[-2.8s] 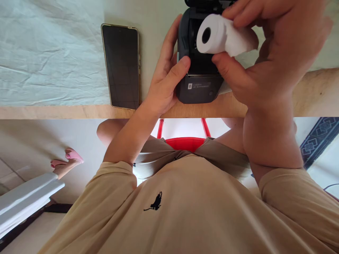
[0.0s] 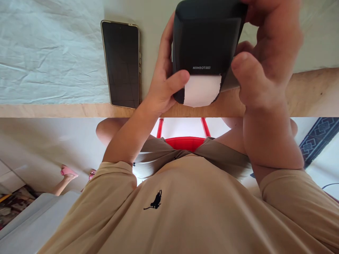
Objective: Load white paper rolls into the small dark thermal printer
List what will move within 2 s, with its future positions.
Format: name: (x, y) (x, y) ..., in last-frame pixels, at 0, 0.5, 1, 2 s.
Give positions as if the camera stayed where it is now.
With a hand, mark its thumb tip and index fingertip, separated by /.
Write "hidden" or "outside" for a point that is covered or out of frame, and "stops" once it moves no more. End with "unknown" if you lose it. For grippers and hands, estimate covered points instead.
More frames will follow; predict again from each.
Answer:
small dark thermal printer: (207, 49) (207, 53) (209, 51) (210, 56)
white paper roll with narrow core: (202, 85) (201, 93) (203, 90) (212, 56)
left hand: (182, 84)/(182, 27) (182, 80)/(185, 26) (162, 45)/(193, 37) (192, 58)/(202, 27)
right hand: (234, 62)/(236, 2) (221, 75)/outside (236, 59)/outside unknown

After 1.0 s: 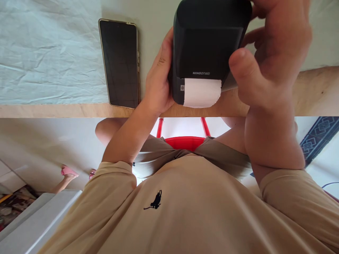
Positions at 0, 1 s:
white paper roll with narrow core: (202, 90) (211, 54)
left hand: (161, 43)/(191, 35) (191, 57)/(200, 24)

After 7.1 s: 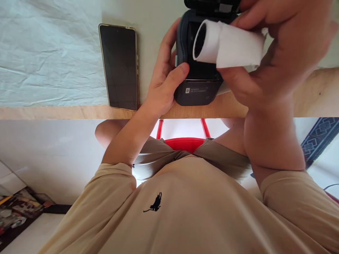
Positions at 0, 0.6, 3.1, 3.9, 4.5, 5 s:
small dark thermal printer: (202, 60) (203, 59) (208, 56) (217, 51) (216, 51) (215, 53)
white paper roll with wide core: (228, 44) (219, 52) (203, 92) (214, 89) (212, 89) (210, 89)
left hand: (181, 69)/(185, 26) (180, 67)/(184, 24) (200, 74)/(202, 20) (141, 63)/outside (130, 65)/outside (98, 15)/outside
right hand: (228, 58)/(231, 29) (227, 58)/(227, 39) (214, 75)/(226, 7) (229, 71)/outside (226, 68)/outside (226, 72)/outside

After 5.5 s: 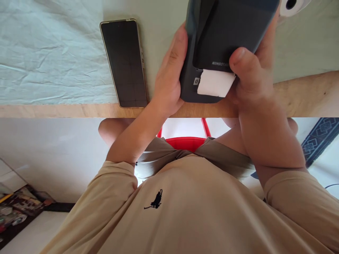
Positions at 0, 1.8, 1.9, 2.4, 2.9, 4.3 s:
small dark thermal printer: (225, 44) (206, 50) (206, 50) (204, 53) (200, 48) (191, 45)
white paper roll with wide core: (216, 83) (209, 48) (208, 49) (210, 51) hidden (244, 40)
right hand: (238, 55)/outside outside/(231, 4) (249, 20)/(220, 17) (216, 63)/(213, 27) unknown

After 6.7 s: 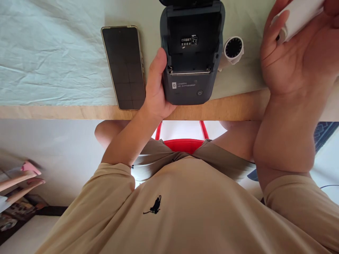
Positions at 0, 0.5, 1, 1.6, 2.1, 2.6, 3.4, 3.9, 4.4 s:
small dark thermal printer: (192, 54) (192, 55) (193, 59) (196, 59) (192, 56) (192, 55) (200, 59) (200, 54) (202, 57)
white paper roll with narrow core: (299, 16) (286, 12) (214, 36) (203, 54) (190, 57) (191, 58) (201, 66) (198, 87) (197, 95)
left hand: (159, 42)/(192, 46) (160, 42)/(193, 47) (166, 51)/(189, 43) (180, 50)/(190, 39) (181, 59)/(182, 43) (183, 73)/(179, 36) (193, 81)/(182, 33) (189, 82)/(177, 27) (182, 60)/(191, 41)
right hand: (325, 1)/outside outside (222, 58)/(221, 26) (218, 64)/(212, 55) (198, 90)/(197, 72) (199, 91)/(206, 36) outside (219, 75)/(211, 43) (215, 76)/(210, 29)

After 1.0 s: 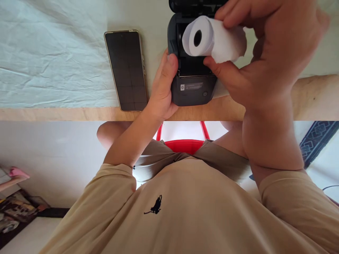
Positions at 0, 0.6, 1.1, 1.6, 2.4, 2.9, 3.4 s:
small dark thermal printer: (194, 61) (197, 61) (193, 58) (193, 57) (201, 61) (201, 56) (203, 59)
white paper roll with narrow core: (215, 39) (204, 55) (192, 59) (193, 60) (202, 68) (199, 88) (198, 96)
left hand: (168, 54)/(190, 46) (181, 53)/(191, 42) (183, 61)/(184, 46) (185, 74)/(181, 39) (195, 82)/(183, 36) (190, 83)/(179, 30) (183, 62)/(192, 44)
right hand: (222, 60)/(221, 29) (219, 65)/(212, 57) (199, 91)/(198, 73) (200, 92)/(207, 39) outside (220, 76)/(212, 46) (216, 77)/(211, 32)

